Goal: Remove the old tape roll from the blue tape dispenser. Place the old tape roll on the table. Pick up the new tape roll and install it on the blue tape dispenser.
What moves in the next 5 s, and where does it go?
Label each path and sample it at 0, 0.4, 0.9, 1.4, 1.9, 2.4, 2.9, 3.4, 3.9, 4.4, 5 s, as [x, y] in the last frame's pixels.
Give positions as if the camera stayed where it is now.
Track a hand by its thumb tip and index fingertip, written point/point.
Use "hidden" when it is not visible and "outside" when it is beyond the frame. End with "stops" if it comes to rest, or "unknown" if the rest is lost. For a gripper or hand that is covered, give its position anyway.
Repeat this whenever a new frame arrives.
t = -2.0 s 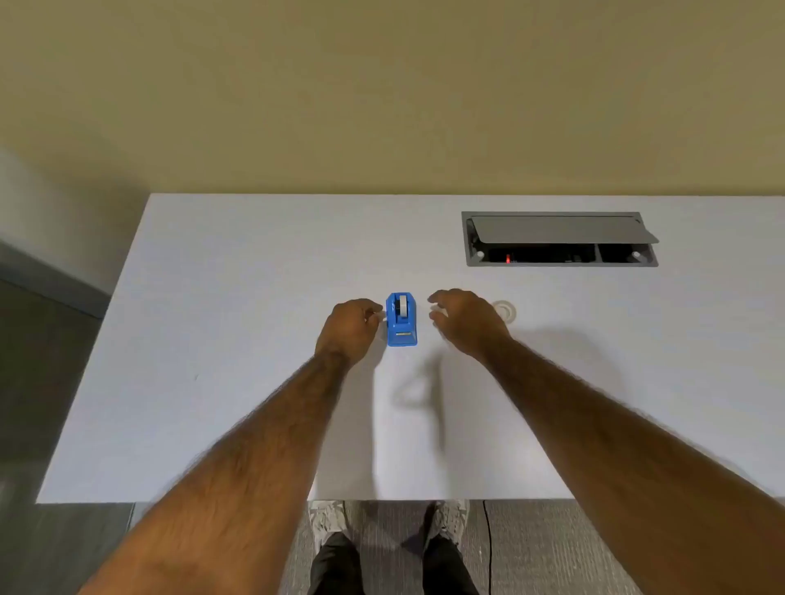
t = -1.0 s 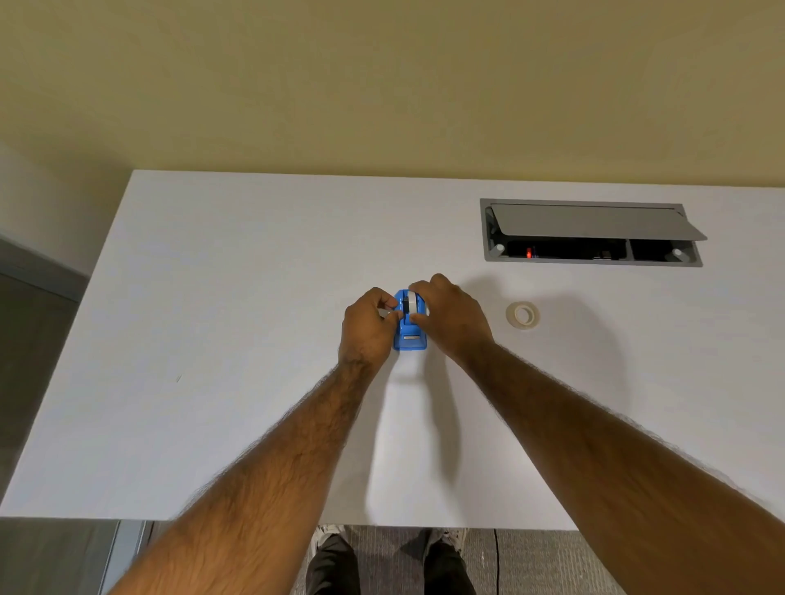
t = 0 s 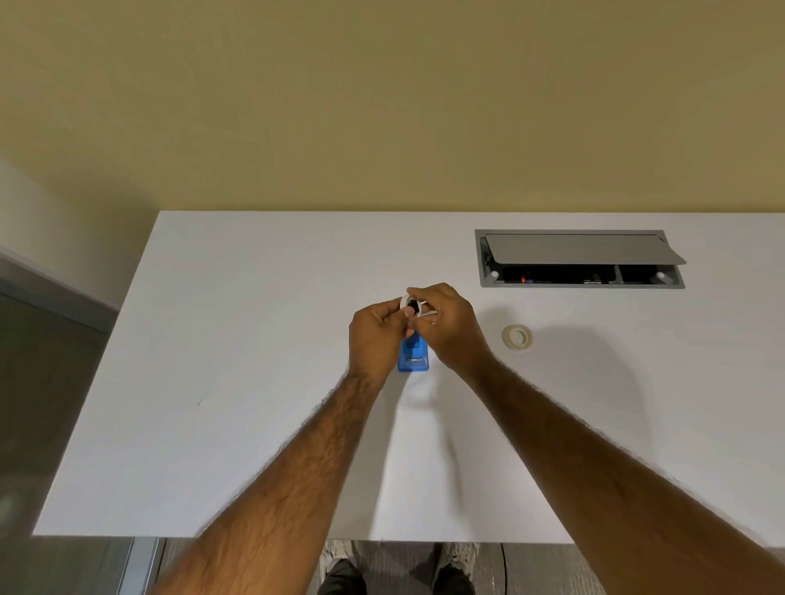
thin white tape roll: [411, 304] [412, 299] [411, 299] [416, 308] [409, 287] [417, 275] stops
black tape spindle: [413, 305] [417, 302] [421, 303] [412, 309] [442, 311] [452, 328] [439, 321] [413, 311] [412, 318] [406, 322] [398, 322]
left hand: [406, 308]/[414, 313] [405, 302]/[419, 313] [404, 303]/[417, 313] [420, 319]/[411, 300] [415, 292]/[405, 275] [418, 281]/[411, 265] [403, 283]/[400, 278] [403, 316]/[403, 311] [406, 325]/[411, 324] [397, 321]/[401, 318] [392, 324]/[395, 321]
right hand: [416, 313]/[414, 291] [416, 310]/[419, 286] [420, 313]/[418, 289] [422, 316]/[420, 299] [447, 317]/[444, 312] [455, 331]/[453, 319] [442, 321]/[442, 317] [419, 320]/[421, 310] [419, 329]/[418, 322] [518, 333]/[509, 320] [531, 346]/[513, 328]

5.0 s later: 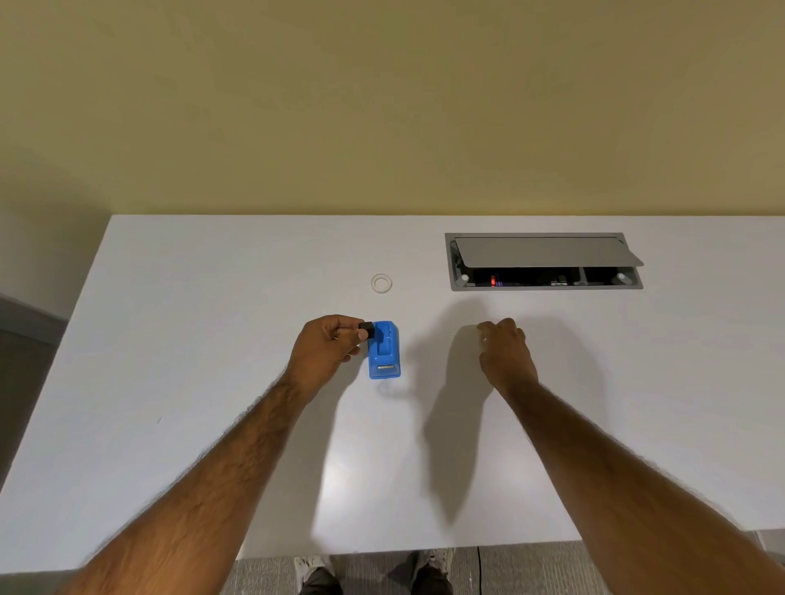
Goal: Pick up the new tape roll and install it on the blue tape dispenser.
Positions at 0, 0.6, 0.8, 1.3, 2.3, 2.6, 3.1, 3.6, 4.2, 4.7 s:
thick beige tape roll: [483, 335] [410, 322] [388, 325] stops
right hand: [500, 349]/[483, 331] [408, 336]/[411, 311] [391, 337]/[389, 312] [380, 337]/[383, 309] [383, 338]/[387, 311] [397, 325]/[391, 318] [395, 330]/[393, 327] [393, 333]/[394, 326] [397, 329]/[395, 314] [385, 342]/[384, 318]

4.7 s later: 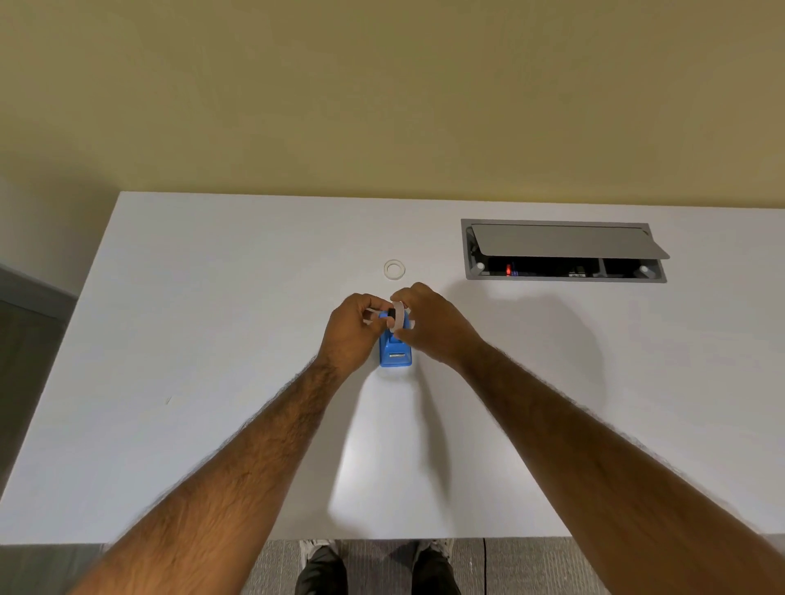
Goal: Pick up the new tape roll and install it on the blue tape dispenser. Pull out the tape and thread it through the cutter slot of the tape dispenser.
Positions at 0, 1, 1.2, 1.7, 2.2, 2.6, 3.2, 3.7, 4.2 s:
left hand: [384, 321]/[386, 309] [387, 325]/[392, 318] [387, 323]/[394, 316] [388, 327]/[380, 306] [387, 328]/[382, 312] [386, 329]/[382, 314] [366, 328]/[368, 321] [399, 335]/[393, 310] [397, 330]/[386, 309]
right hand: [398, 330]/[397, 306] [400, 329]/[400, 309] [400, 328]/[401, 312] [396, 331]/[395, 310] [396, 329]/[394, 308] [394, 329]/[394, 312] [403, 337]/[398, 304] [414, 321]/[402, 308] [398, 321]/[400, 319]

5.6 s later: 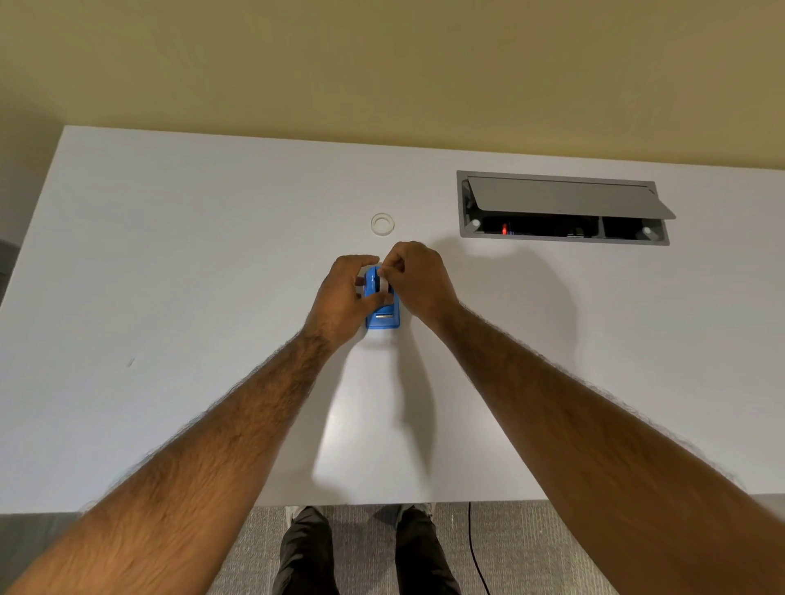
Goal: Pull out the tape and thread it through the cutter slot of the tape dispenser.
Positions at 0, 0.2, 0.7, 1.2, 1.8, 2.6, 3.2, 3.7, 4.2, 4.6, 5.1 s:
right hand: [387, 266]/[389, 274] [385, 270]/[390, 277] [387, 268]/[388, 272] [390, 267]/[391, 274] [391, 260]/[393, 270] [390, 263]/[395, 273] [387, 259]/[392, 268] [380, 273]/[390, 277] [384, 272]/[390, 275] [390, 285]/[390, 275] [389, 272]/[390, 274]

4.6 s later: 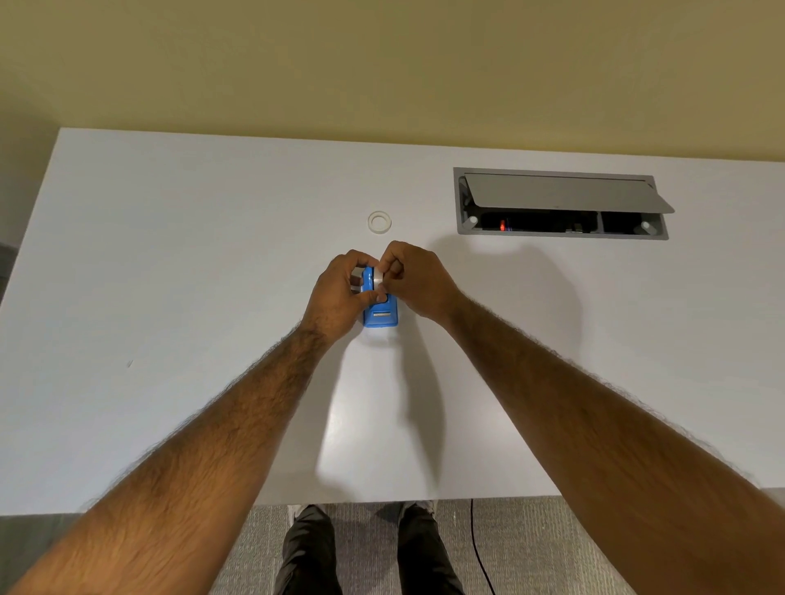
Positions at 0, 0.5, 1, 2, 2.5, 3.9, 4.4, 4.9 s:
left hand: [384, 295]/[376, 269] [384, 296]/[376, 269] [384, 295]/[376, 271] [379, 275]/[372, 268] [379, 292]/[371, 269] [382, 290]/[373, 267] [385, 289]/[375, 267] [384, 297]/[372, 267]
right hand: [387, 283]/[387, 273] [387, 270]/[387, 272] [379, 272]/[387, 273] [385, 269]/[383, 272] [384, 271]/[383, 273] [382, 259]/[387, 265] [382, 260]/[387, 268] [381, 251]/[386, 258]

